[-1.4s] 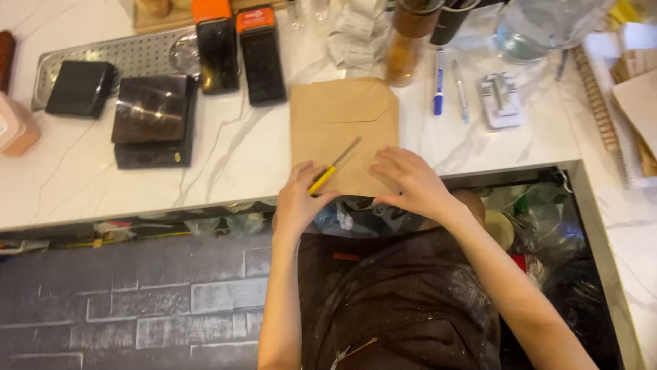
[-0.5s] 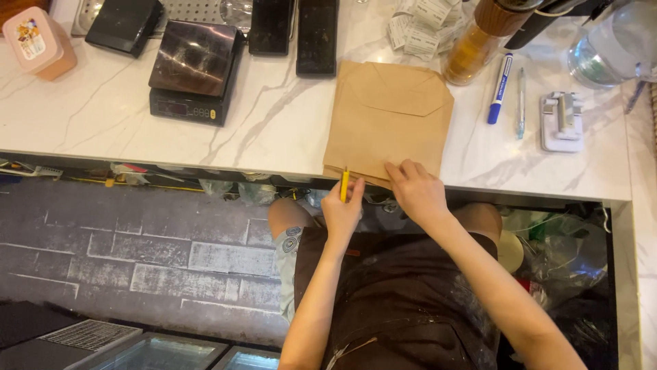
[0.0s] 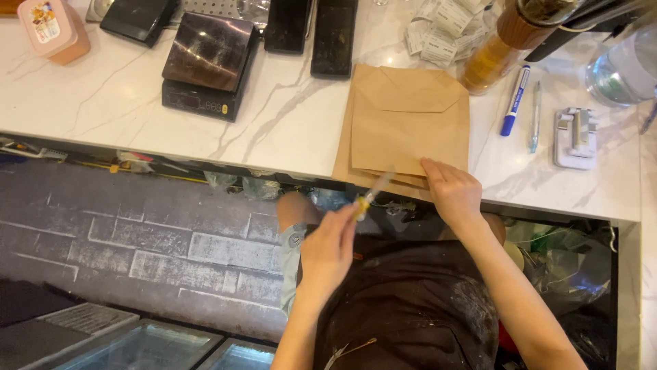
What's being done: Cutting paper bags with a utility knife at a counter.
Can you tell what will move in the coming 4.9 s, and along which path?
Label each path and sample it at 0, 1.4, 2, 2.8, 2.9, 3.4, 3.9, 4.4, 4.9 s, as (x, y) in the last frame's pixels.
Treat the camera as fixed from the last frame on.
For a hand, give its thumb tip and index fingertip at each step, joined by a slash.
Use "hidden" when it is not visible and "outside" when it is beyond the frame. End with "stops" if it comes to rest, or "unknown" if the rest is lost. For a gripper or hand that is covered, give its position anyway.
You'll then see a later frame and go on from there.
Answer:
yellow utility knife: (370, 196) (333, 195) (331, 185) (335, 155) (335, 153) (336, 148) (326, 147) (328, 173) (350, 143)
brown paper bag: (410, 121) (408, 130) (406, 126) (406, 125) (406, 124) (405, 125) (404, 127) (425, 104) (408, 130)
left hand: (353, 222)/(355, 203) (330, 214)/(330, 192) (326, 208)/(327, 186) (330, 172)/(330, 157) (331, 168)/(331, 153) (329, 165)/(331, 150) (322, 169)/(322, 150) (352, 183)/(348, 176) (376, 163)/(359, 139)
right hand: (435, 173)/(426, 159) (370, 156)/(376, 138) (358, 152)/(362, 124) (351, 175)/(357, 135) (351, 175)/(357, 135) (350, 174)/(357, 137) (353, 172)/(357, 139) (415, 120)/(420, 123) (461, 160)/(509, 154)

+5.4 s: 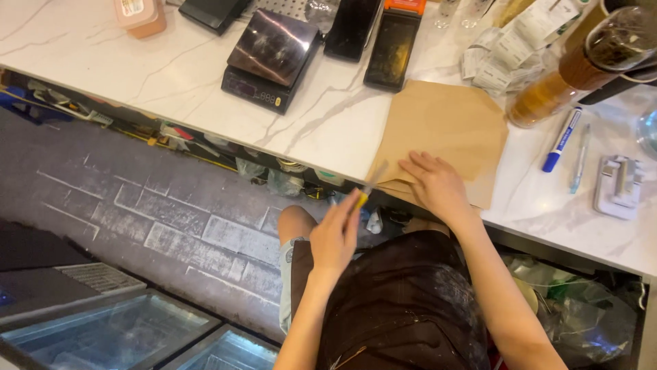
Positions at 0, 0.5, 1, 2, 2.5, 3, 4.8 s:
yellow utility knife: (365, 194) (365, 208) (353, 204) (354, 185) (357, 175) (363, 162) (471, 265)
left hand: (353, 209)/(352, 187) (361, 225)/(360, 205) (348, 222)/(347, 197) (348, 200)/(349, 180) (352, 189)/(352, 169) (358, 173)/(357, 154) (469, 274)/(475, 254)
right hand: (413, 182)/(404, 161) (403, 183)/(393, 161) (399, 190)/(387, 162) (392, 191)/(389, 161) stops

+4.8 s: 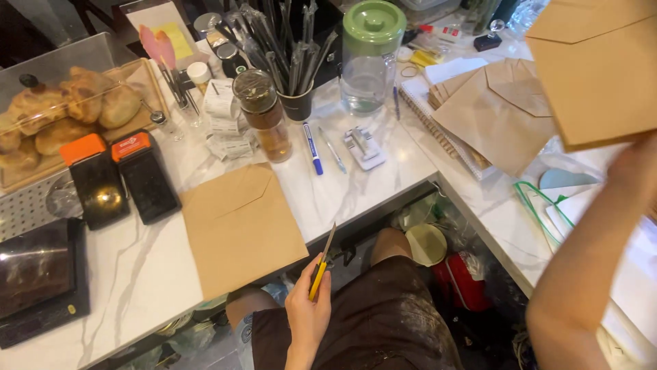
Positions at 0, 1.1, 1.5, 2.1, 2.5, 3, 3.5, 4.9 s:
yellow utility knife: (322, 265) (251, 289) (213, 270) (224, 256) (211, 258) (234, 258) (230, 260) (230, 310)
brown paper bag: (242, 228) (242, 228) (229, 218) (227, 216) (230, 213) (227, 216) (229, 216) (237, 213)
left hand: (326, 273)/(319, 256) (256, 294)/(256, 286) (219, 280)/(208, 278) (224, 278)/(214, 269) (225, 262)/(224, 269) (255, 254)/(237, 252) (253, 254)/(240, 251) (231, 332)/(220, 319)

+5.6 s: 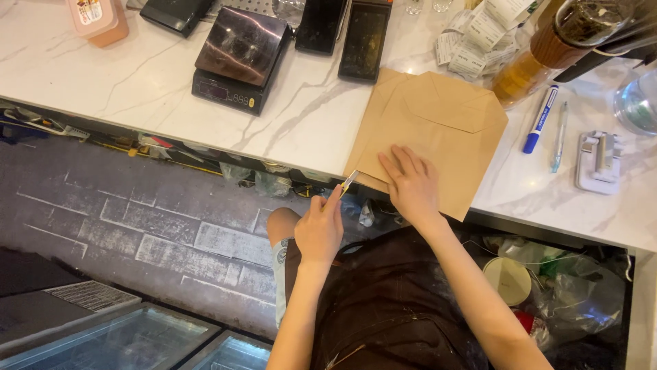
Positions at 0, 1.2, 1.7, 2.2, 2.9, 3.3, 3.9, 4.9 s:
yellow utility knife: (343, 188) (347, 173) (347, 171) (350, 168) (355, 157) (358, 150) (362, 142) (342, 185)
brown paper bag: (431, 142) (436, 140) (436, 139) (434, 140) (435, 140) (435, 140) (434, 143) (437, 116)
left hand: (338, 202)/(337, 186) (340, 186)/(342, 172) (340, 185)/(341, 170) (345, 178)/(346, 163) (348, 167)/(349, 153) (348, 164)/(350, 149) (352, 157)/(353, 142) (361, 199)/(357, 189)
right hand: (391, 181)/(382, 154) (383, 179)/(376, 156) (379, 181)/(383, 151) (378, 181)/(382, 152) (378, 181)/(381, 151) (378, 181)/(381, 151) (378, 181)/(382, 151) (443, 152)/(434, 154)

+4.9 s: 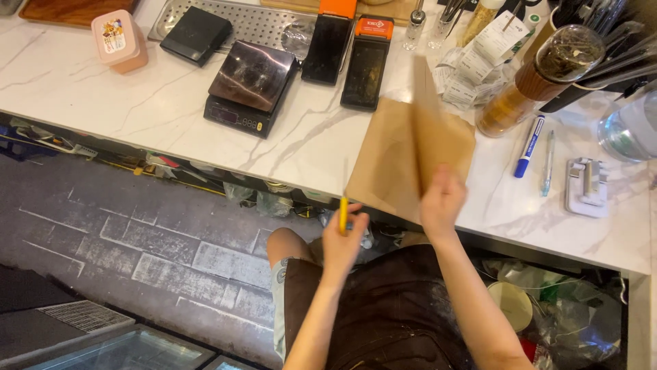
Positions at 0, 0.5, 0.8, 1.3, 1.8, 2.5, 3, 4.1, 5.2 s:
yellow utility knife: (344, 202) (359, 176) (349, 169) (361, 214) (345, 211) (347, 200) (348, 187) (349, 186) (354, 171)
brown paper bag: (433, 139) (417, 159) (419, 152) (419, 149) (420, 149) (419, 148) (419, 150) (422, 160) (423, 161)
left hand: (362, 215)/(358, 206) (376, 193)/(362, 183) (353, 182)/(340, 164) (352, 234)/(354, 217) (342, 229)/(344, 206) (344, 216)/(336, 202) (345, 201)/(338, 189) (345, 199)/(340, 186) (349, 184)/(346, 172)
right hand: (440, 172)/(431, 173) (452, 196)/(488, 186) (401, 197)/(388, 169) (394, 191)/(385, 163) (389, 195)/(380, 167) (382, 198)/(371, 175) (381, 196)/(370, 175) (389, 202)/(371, 178) (390, 204)/(372, 180)

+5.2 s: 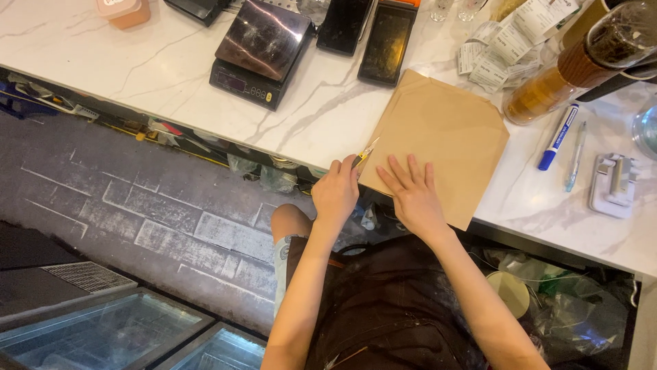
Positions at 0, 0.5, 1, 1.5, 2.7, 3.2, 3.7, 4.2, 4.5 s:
yellow utility knife: (362, 156) (364, 153) (339, 175) (416, 251) (375, 156) (373, 153) (382, 149) (381, 150) (383, 154)
brown paper bag: (436, 150) (438, 151) (447, 156) outside hidden hidden hidden hidden hidden
brown paper bag: hidden hidden hidden (447, 167) (441, 148) (439, 150) (451, 140) stops
left hand: (356, 170)/(353, 156) (356, 168)/(353, 154) (333, 190)/(328, 176) (425, 262)/(428, 251) (374, 170)/(364, 156) (378, 166)/(367, 160) (399, 169)/(388, 145) (402, 171)/(388, 148) (389, 171)/(370, 145)
right hand: (398, 193)/(380, 166) (398, 195)/(380, 167) (414, 197)/(404, 164) outside (447, 147)/(463, 111) (439, 134)/(454, 108) (409, 191)/(412, 154) (415, 189)/(413, 160) (412, 188)/(408, 164)

